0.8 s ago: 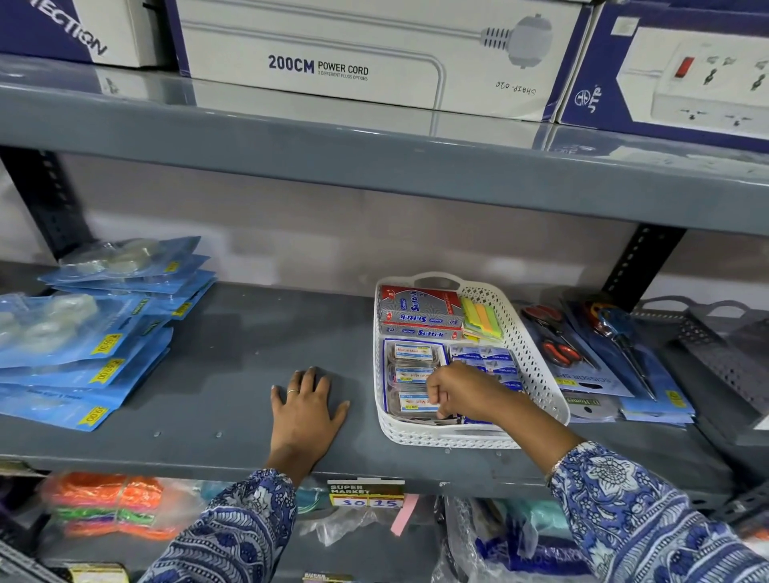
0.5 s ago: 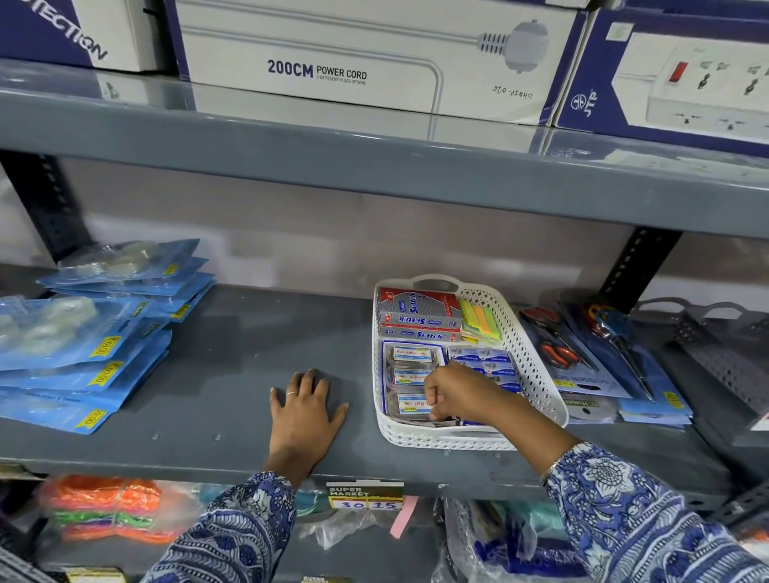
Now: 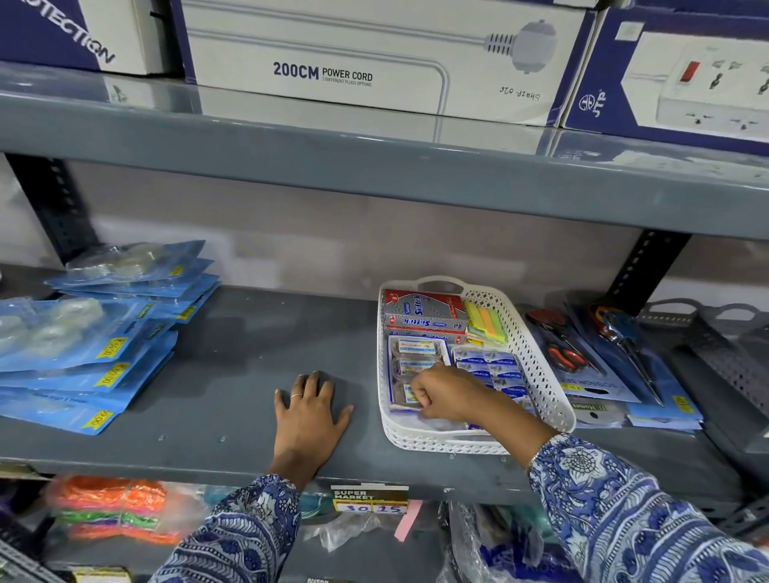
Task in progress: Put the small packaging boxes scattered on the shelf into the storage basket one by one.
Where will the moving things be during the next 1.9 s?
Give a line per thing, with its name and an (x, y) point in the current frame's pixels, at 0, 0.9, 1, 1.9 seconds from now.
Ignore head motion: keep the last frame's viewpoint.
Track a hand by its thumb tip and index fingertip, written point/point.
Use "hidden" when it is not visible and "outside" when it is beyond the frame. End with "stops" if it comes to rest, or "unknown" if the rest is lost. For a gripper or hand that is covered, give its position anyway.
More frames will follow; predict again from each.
right hand: (427, 412)/(431, 407) (511, 412)/(504, 424) (511, 414)/(505, 421) (486, 383)/(492, 382)

